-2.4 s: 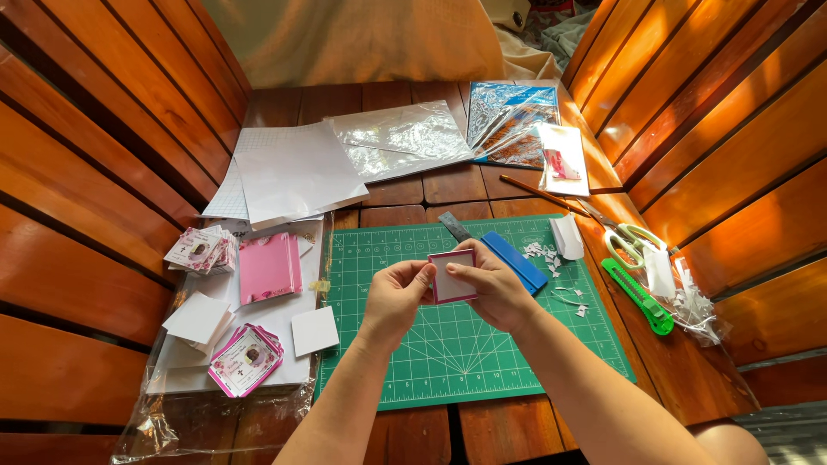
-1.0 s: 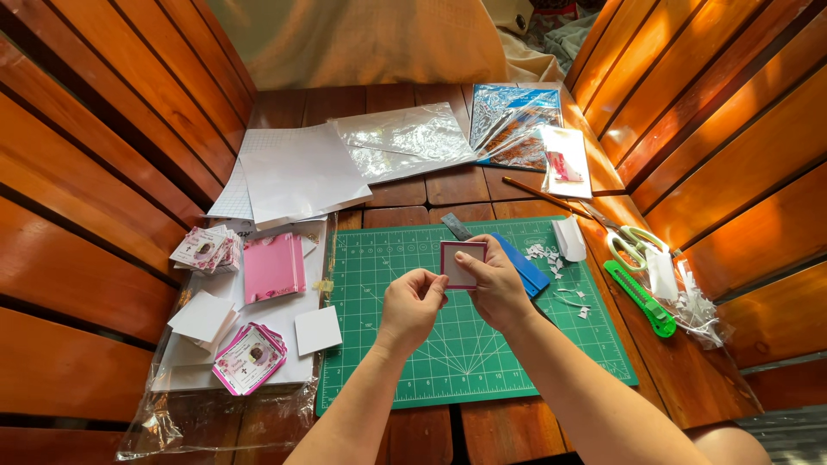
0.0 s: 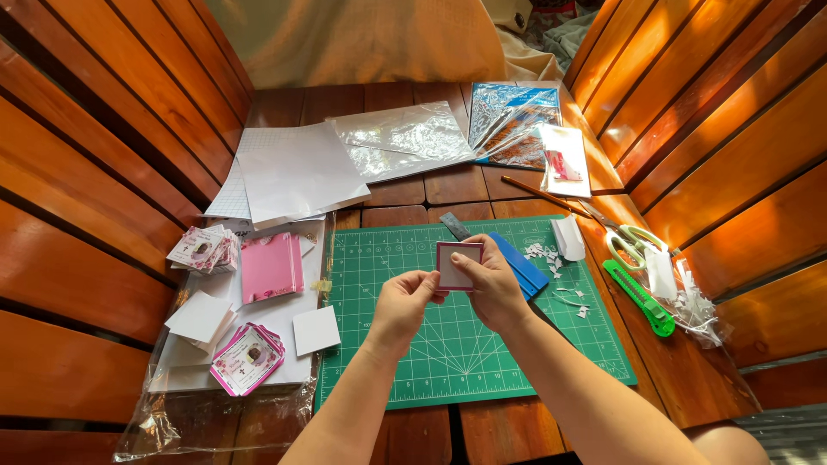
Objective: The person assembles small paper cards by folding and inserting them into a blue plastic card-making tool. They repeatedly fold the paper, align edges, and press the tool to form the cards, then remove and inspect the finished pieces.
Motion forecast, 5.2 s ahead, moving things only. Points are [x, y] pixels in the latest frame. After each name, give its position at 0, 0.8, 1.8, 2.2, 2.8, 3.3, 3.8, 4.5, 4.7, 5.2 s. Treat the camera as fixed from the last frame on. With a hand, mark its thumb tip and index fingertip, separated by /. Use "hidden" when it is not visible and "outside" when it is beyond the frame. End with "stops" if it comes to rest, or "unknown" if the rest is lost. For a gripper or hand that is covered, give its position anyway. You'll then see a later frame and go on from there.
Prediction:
pink-edged square photo card: [459, 266] [448, 280] [455, 259] [435, 267] [438, 278] [436, 280] [434, 295] [432, 268] [428, 278] [436, 282]
left hand: [439, 271]/[448, 284] [431, 261]/[433, 263] [430, 281]/[427, 251] [419, 271]/[418, 263] [419, 267]/[419, 272] [418, 264]/[419, 270] [425, 267]/[426, 278] [405, 253]/[406, 259] [406, 270]/[412, 258] [413, 261]/[424, 260]
right hand: [455, 254]/[463, 246] [443, 270]/[451, 261] [451, 252]/[460, 243] [470, 281]/[454, 230] [444, 274]/[450, 255] [441, 278]/[449, 258] [443, 269]/[443, 275] [446, 272]/[444, 267] [435, 302]/[438, 271] [448, 273]/[443, 271]

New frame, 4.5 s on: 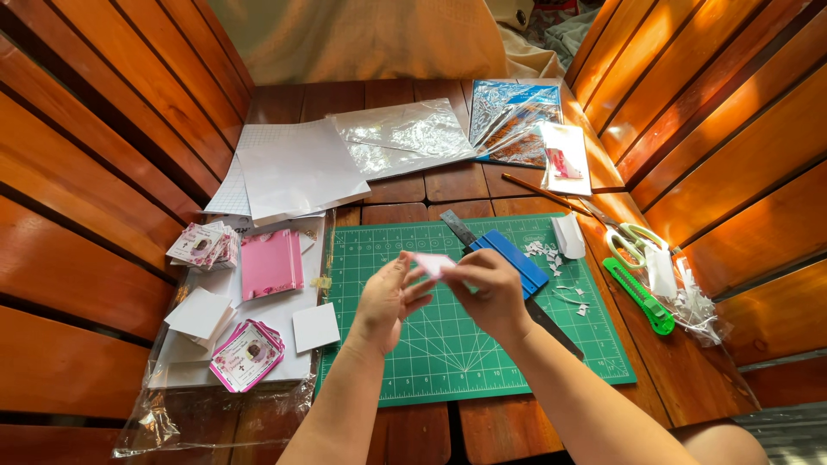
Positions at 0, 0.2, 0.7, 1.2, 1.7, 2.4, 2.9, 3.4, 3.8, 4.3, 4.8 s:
pink-edged square photo card: [433, 265] [428, 275] [437, 280] [436, 279] [430, 268] [190, 238] stops
pink printed sticker with notched corners and white backing: [244, 357] [244, 357] [244, 357] [244, 357] [244, 357] [244, 357] [244, 357] [246, 354] [276, 317] [443, 283] [452, 312]
left hand: [405, 251]/[407, 257] [406, 267]/[412, 256] [414, 258]/[425, 258] [410, 264]/[423, 258] [417, 268]/[420, 261] [199, 253]/[202, 235] [271, 365]/[254, 333] [258, 359]/[257, 360] [257, 307]/[262, 301] [382, 291]/[378, 275] [223, 321]/[188, 306]
right hand: [447, 269]/[445, 264] [435, 299]/[439, 268] [449, 271]/[444, 268] [450, 270]/[448, 271] [455, 260]/[452, 260] [460, 298]/[457, 291] [462, 300]/[457, 291] [461, 300]/[457, 291] [454, 296]/[450, 288] [466, 280]/[462, 257] [457, 285]/[451, 277]

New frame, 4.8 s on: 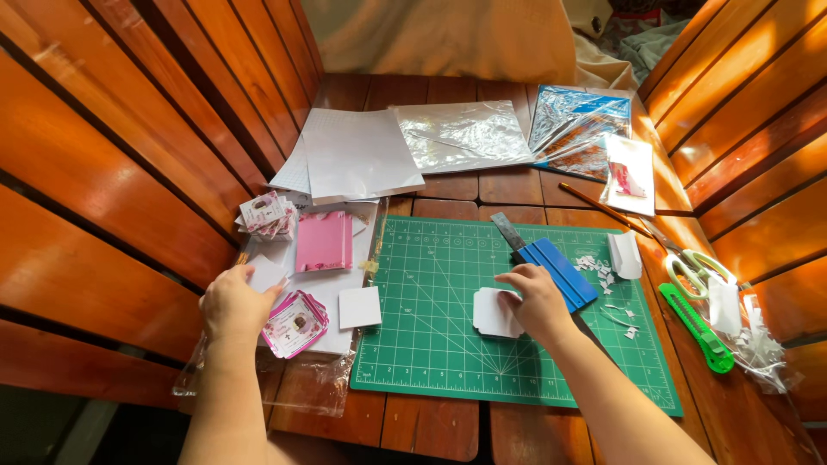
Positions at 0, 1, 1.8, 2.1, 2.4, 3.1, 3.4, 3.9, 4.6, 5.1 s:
pink printed sticker with notched corners and white backing: [499, 313] [502, 312] [499, 313] [499, 312] [498, 312] [504, 307] [501, 272] [492, 265] stops
white square piece: [265, 273] [498, 308] [494, 307] [494, 308] [492, 306] [504, 300] [503, 267] [496, 261] stops
left hand: [279, 288]/[250, 269] [492, 321]/[469, 284] [491, 328]/[481, 287] [492, 329]/[484, 284] [492, 331]/[484, 287] [493, 326]/[491, 285] [487, 269]/[485, 266] [477, 263]/[481, 250] stops
right hand: [504, 288]/[499, 279] [508, 340]/[510, 308] [500, 338]/[495, 282] [500, 339]/[492, 285] [500, 339]/[493, 287] [500, 329]/[500, 291] [503, 284]/[517, 240] [503, 289]/[512, 236] [500, 291]/[508, 239] [500, 290]/[505, 236]

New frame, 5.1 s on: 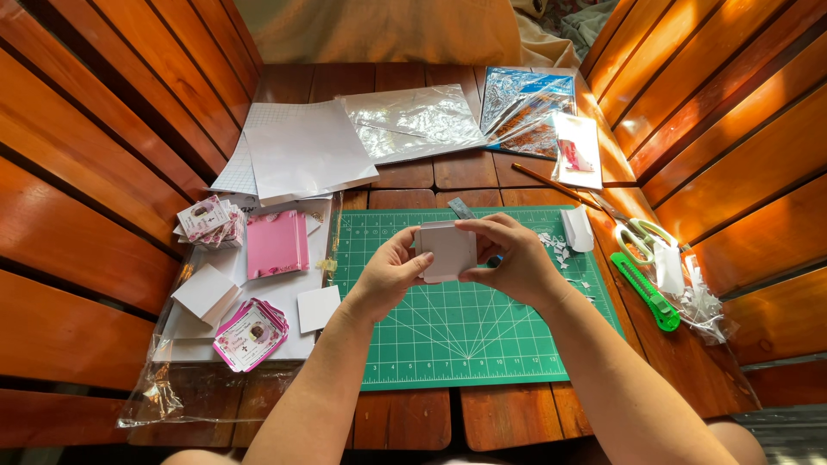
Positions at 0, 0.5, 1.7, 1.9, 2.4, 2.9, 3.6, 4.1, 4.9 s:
right hand: [459, 278]/[459, 223] [458, 279]/[458, 222] [465, 254]/[463, 222] stops

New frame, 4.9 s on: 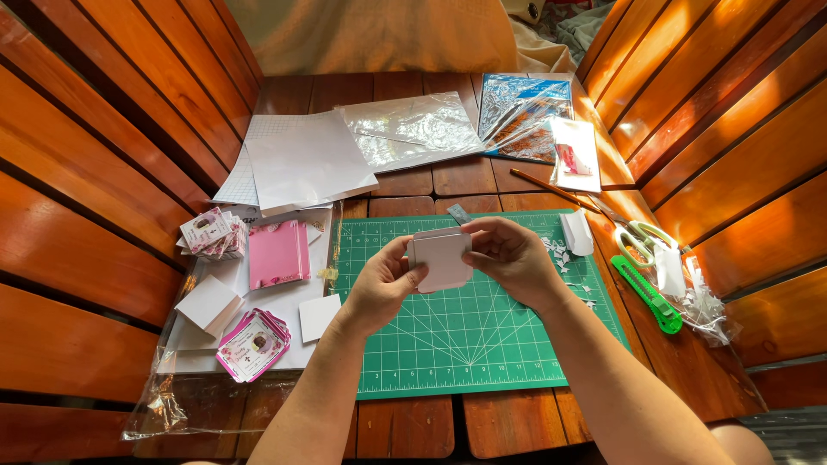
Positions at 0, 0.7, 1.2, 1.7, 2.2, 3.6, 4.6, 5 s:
pink printed sticker with notched corners and white backing: [439, 261] [442, 260] [415, 272] [427, 293] [430, 263] [429, 249] [434, 244] [435, 244]
white square piece: [442, 260] [445, 257] [457, 266] hidden hidden [453, 283] stops
left hand: [426, 268]/[433, 243] [428, 267]/[438, 240] [407, 268]/[414, 257] [417, 280]/[420, 269] [421, 269]/[426, 268] [433, 268]/[437, 261] [440, 265]/[444, 258] [439, 264]/[444, 258]
right hand: [461, 261]/[460, 230] [463, 258]/[464, 229] [454, 297]/[455, 247] [434, 285]/[441, 242] [428, 282]/[427, 272] [444, 267]/[439, 262] [449, 261]/[445, 258] [449, 260]/[444, 257]

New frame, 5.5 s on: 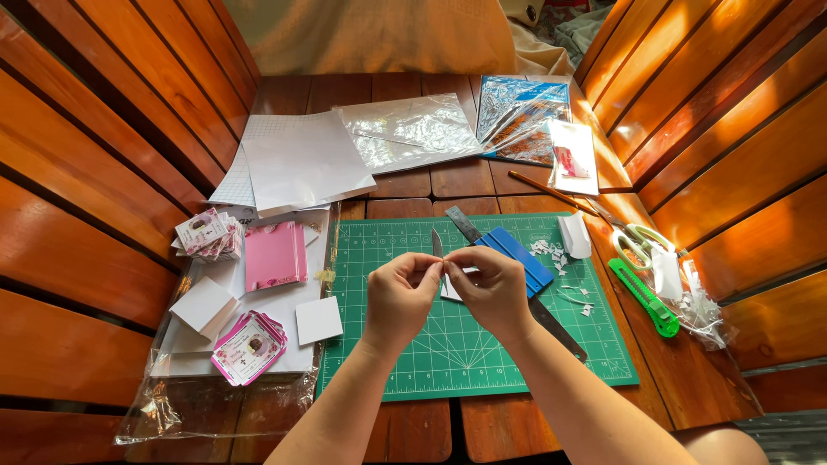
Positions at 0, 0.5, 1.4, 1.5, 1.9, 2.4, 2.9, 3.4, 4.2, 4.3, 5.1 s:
pink printed sticker with notched corners and white backing: [437, 247] [436, 248] [439, 248] [439, 248] [432, 248] [440, 257] [430, 251] [420, 260] [418, 276] stops
left hand: [435, 269]/[443, 264] [436, 269]/[441, 266] [438, 269]/[441, 269] [438, 269]/[441, 269] [440, 267]/[441, 265] [436, 266]/[439, 265] [429, 256]/[431, 256] [407, 266]/[390, 246] [411, 274]/[407, 277] [411, 272]/[407, 276] [407, 274]/[405, 264]
right hand: [449, 263]/[445, 261] [447, 268]/[440, 265] [443, 271]/[438, 268] [442, 271]/[438, 268] [443, 266]/[443, 263] [448, 256]/[444, 259] [428, 275]/[436, 263] [430, 260]/[424, 258] [424, 280]/[421, 275] [427, 276]/[419, 272] [425, 277]/[419, 282]

